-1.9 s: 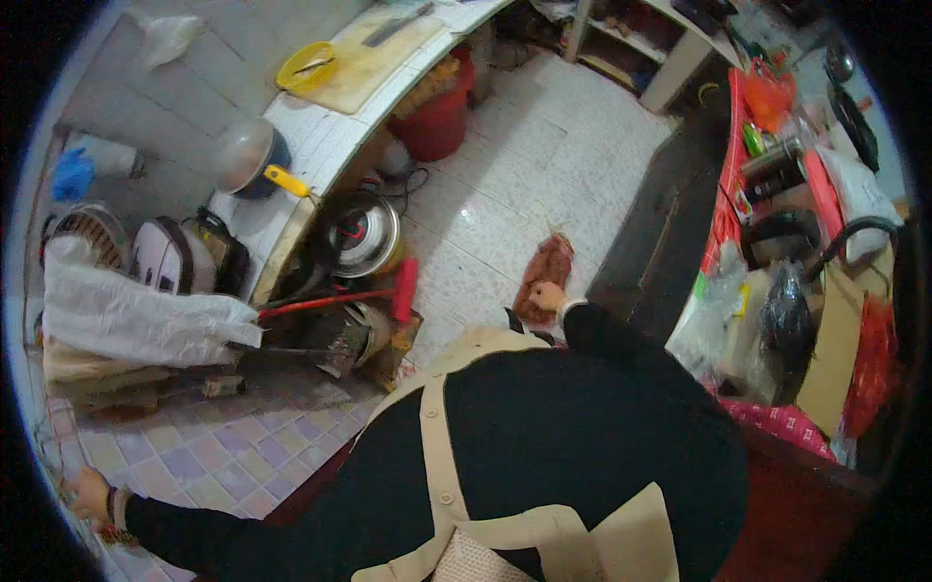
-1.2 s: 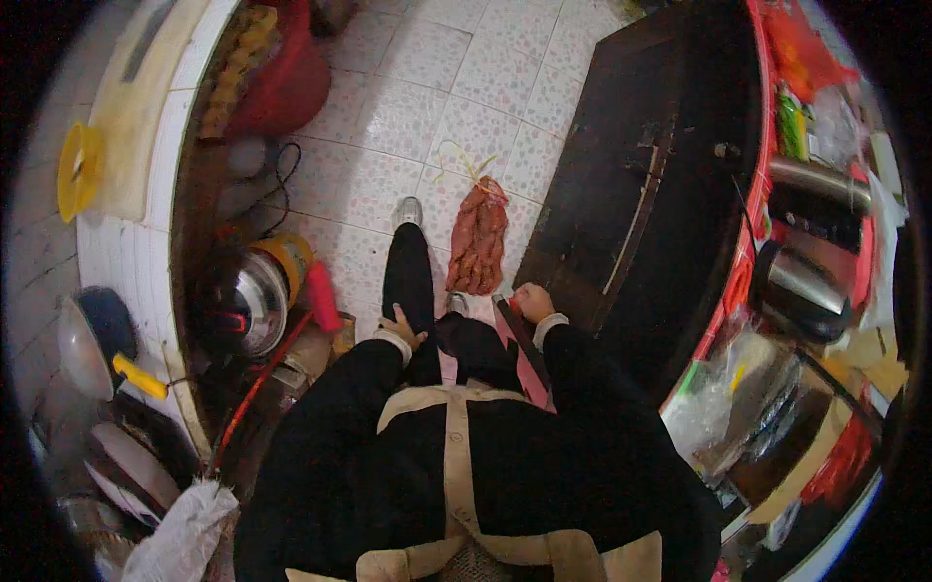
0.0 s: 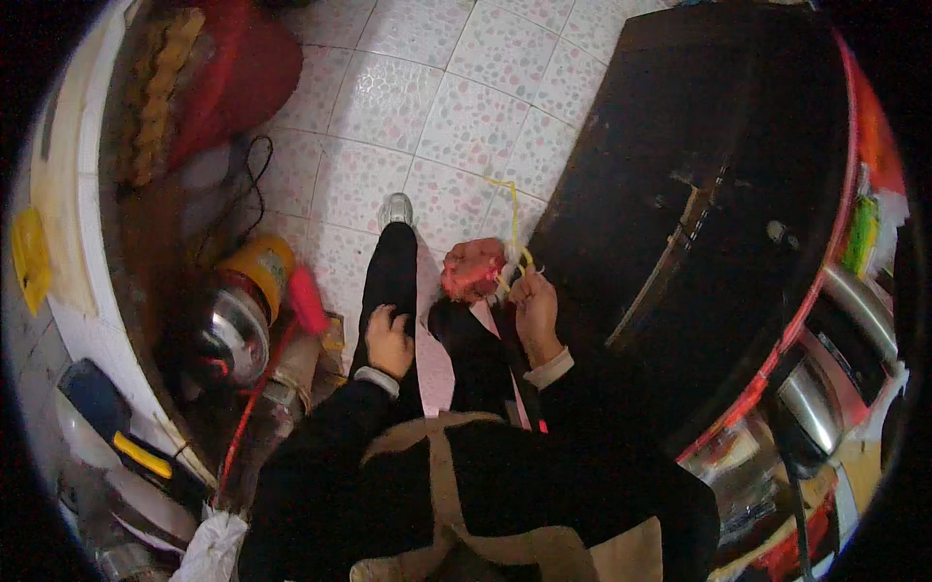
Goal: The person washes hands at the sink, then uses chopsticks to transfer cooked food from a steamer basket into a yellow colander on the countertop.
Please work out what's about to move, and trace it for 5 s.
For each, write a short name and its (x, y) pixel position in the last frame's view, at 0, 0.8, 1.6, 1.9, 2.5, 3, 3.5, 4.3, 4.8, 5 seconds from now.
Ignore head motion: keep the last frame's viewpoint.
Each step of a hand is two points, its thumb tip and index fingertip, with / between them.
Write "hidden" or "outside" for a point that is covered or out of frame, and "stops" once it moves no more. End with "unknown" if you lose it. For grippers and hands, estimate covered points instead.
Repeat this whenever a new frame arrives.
red mesh bag of sweet potatoes with yellow drawstring: (475, 271) (410, 99) outside hidden outside outside outside stops
left hand: (410, 332)/(406, 318) (498, 163)/(490, 176) outside outside outside (500, 0)/(496, 7) outside (509, 0)/(512, 1) outside outside
right hand: (531, 267)/(526, 287) (662, 388)/(632, 438) unknown

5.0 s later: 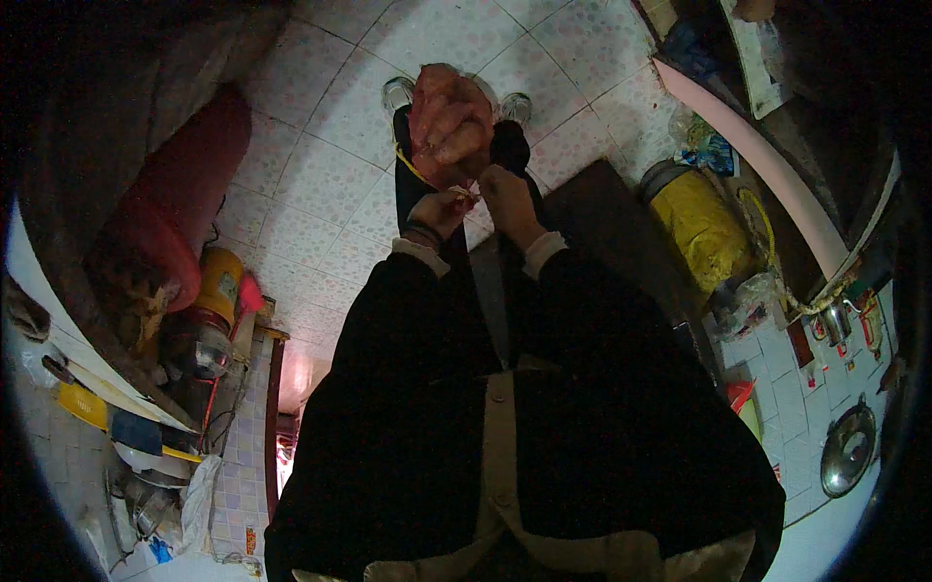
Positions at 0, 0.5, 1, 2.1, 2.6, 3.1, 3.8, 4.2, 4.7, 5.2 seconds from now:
red mesh bag of sweet potatoes with yellow drawstring: (450, 124) (450, 123) (447, 123) (457, 123) (459, 121) (615, 41) outside hidden hidden hidden
left hand: (458, 193)/(464, 192) (467, 211)/(466, 199) (479, 212)/(477, 199) (467, 204)/(463, 189) (466, 193)/(459, 188) (598, 149)/(597, 139) (561, 90)/(570, 69) (495, 132)/(496, 119) outside outside
right hand: (481, 184)/(486, 184) (469, 199)/(469, 187) (472, 197)/(469, 185) (469, 250)/(467, 254) (503, 156)/(472, 154) (638, 83)/(629, 56) (659, 8)/(650, 4) (612, 77)/(617, 72) (577, 270)/(572, 259) (617, 86)/(618, 92)

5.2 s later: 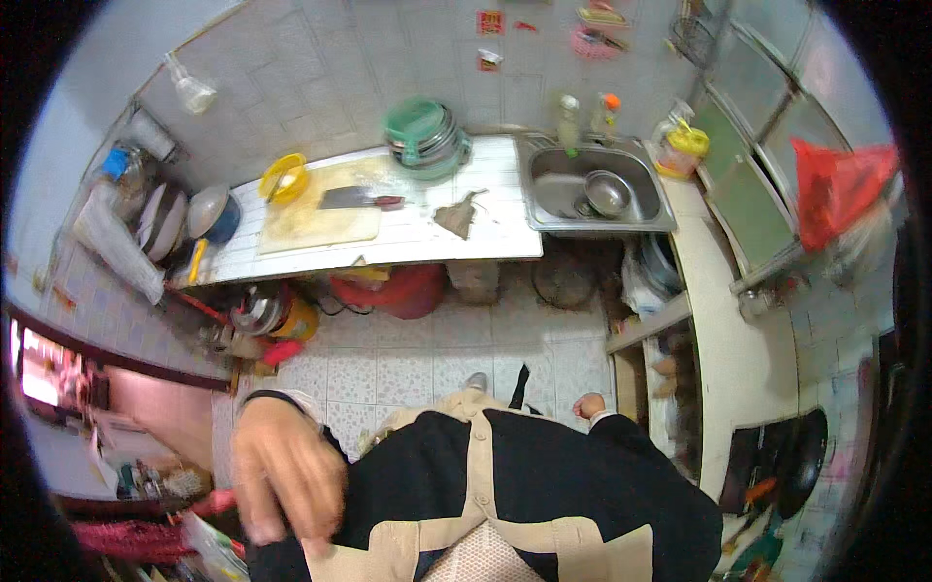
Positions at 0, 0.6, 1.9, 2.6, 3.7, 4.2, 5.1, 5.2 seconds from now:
small stainless steel bowl: (607, 192) (607, 192) (607, 200) (567, 204) (557, 185) (557, 185) (558, 199) (558, 199)
left hand: (245, 520)/(277, 542) (297, 502)/(315, 467) (383, 381)/(386, 382) (407, 383)/(409, 386) (418, 390)/(421, 393) (422, 384)/(425, 387) (349, 314)/(355, 316) (389, 256)/(394, 256)
right hand: (575, 412)/(574, 416) (497, 380)/(512, 390) (592, 225)/(594, 238) (582, 232)/(582, 235) (573, 109)/(564, 103) (574, 110)/(566, 104) (576, 186)/(573, 189) (573, 183)/(571, 188)

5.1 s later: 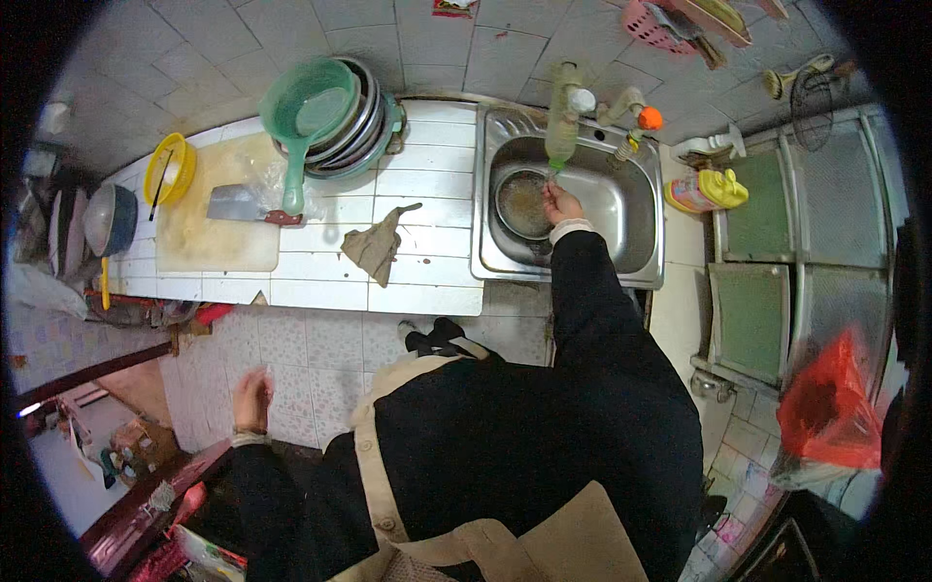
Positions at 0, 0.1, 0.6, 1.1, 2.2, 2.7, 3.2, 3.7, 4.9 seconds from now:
white bar of soap: hidden hidden hidden outside (477, 64) (481, 103) (533, 164) hidden outside
left hand: (261, 377)/(267, 374) (292, 314)/(299, 308) (539, 191)/(542, 198) (545, 104)/(528, 112) (468, 97)/(471, 58) (461, 125)/(478, 86) (504, 142)/(530, 121) (522, 139)/(554, 113) (621, 82)/(681, 84)
right hand: (556, 182)/(550, 186) (553, 180)/(548, 185) (542, 202)/(536, 192) (608, 178)/(609, 178) (500, 111)/(489, 60) (500, 132)/(482, 82) (607, 130)/(575, 166) (558, 133)/(535, 98) unknown

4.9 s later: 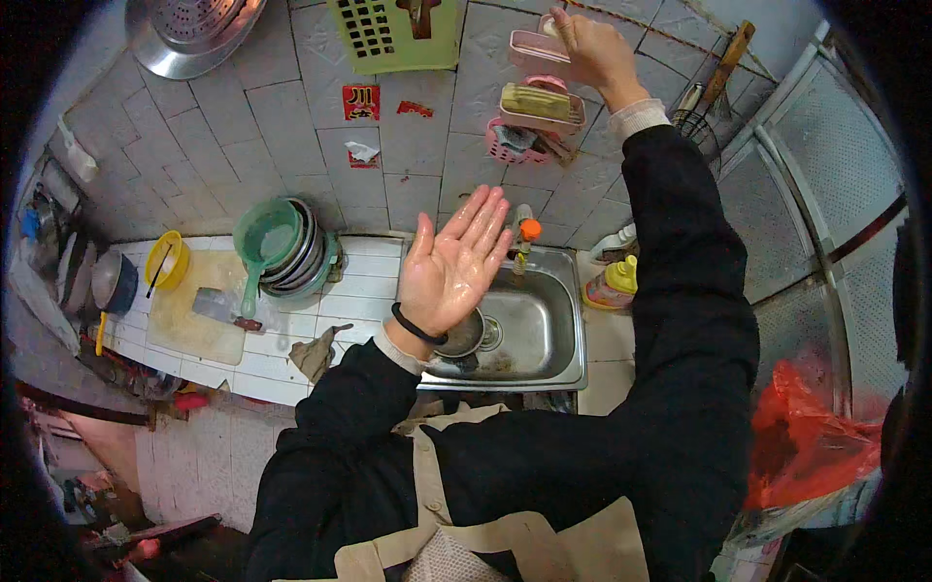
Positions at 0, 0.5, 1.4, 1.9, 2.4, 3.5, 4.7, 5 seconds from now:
white bar of soap: (550, 25) (568, 50) hidden hidden hidden hidden hidden hidden
gray-brown dishcloth: (315, 354) (315, 354) (315, 354) (315, 354) (315, 354) (315, 354) (319, 345) (394, 341)
left hand: (424, 210)/(488, 193) (390, 224)/(437, 205) (432, 264)/(453, 268) (447, 272)/(448, 281) (450, 269)/(448, 276) (471, 318)/(468, 323) (326, 360)/(305, 351) (404, 365)/(390, 342)
right hand: (554, 33)/(560, 23) (592, 40)/(603, 36) (444, 284)/(449, 256) (433, 312)/(436, 297) (458, 318)/(450, 308) (460, 324)/(457, 316) (485, 240)/(481, 224) (472, 234)/(468, 223)

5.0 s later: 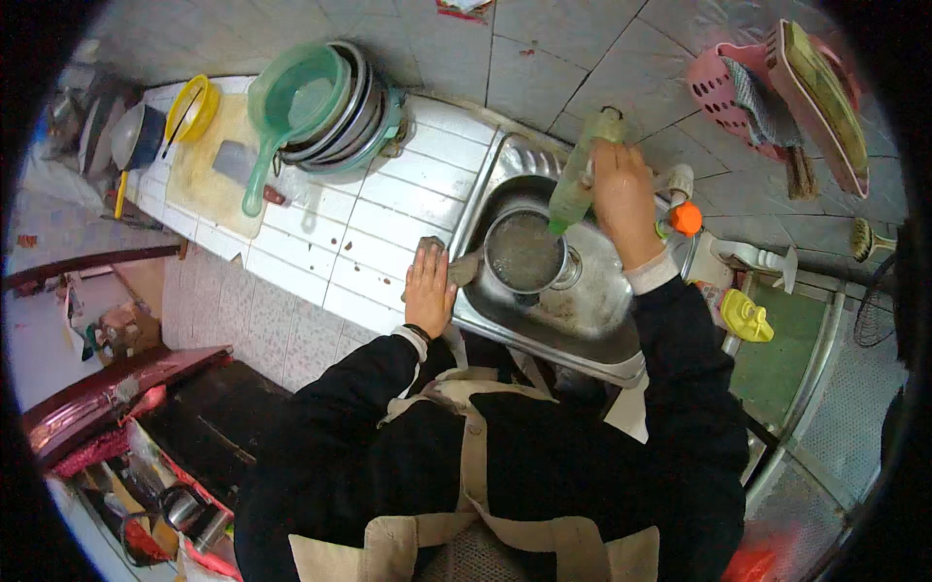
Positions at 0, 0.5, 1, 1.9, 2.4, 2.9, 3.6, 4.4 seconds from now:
gray-brown dishcloth: (444, 262) (530, 154) (550, 251) (573, 277) (584, 292) (586, 276) (589, 251) (526, 289)
left hand: (450, 280)/(442, 248) (542, 184)/(544, 166) (545, 236)/(557, 233) (581, 272)/(589, 260) (586, 303)/(567, 292) (557, 263)/(554, 256) (572, 259)/(568, 255) (518, 259)/(522, 244)
right hand: (600, 169)/(601, 152) (589, 176)/(603, 138) (581, 168)/(609, 150) (588, 249)/(583, 231) (580, 269)/(581, 256) (567, 269)/(574, 262) (590, 289)/(612, 237) (510, 277)/(508, 263)

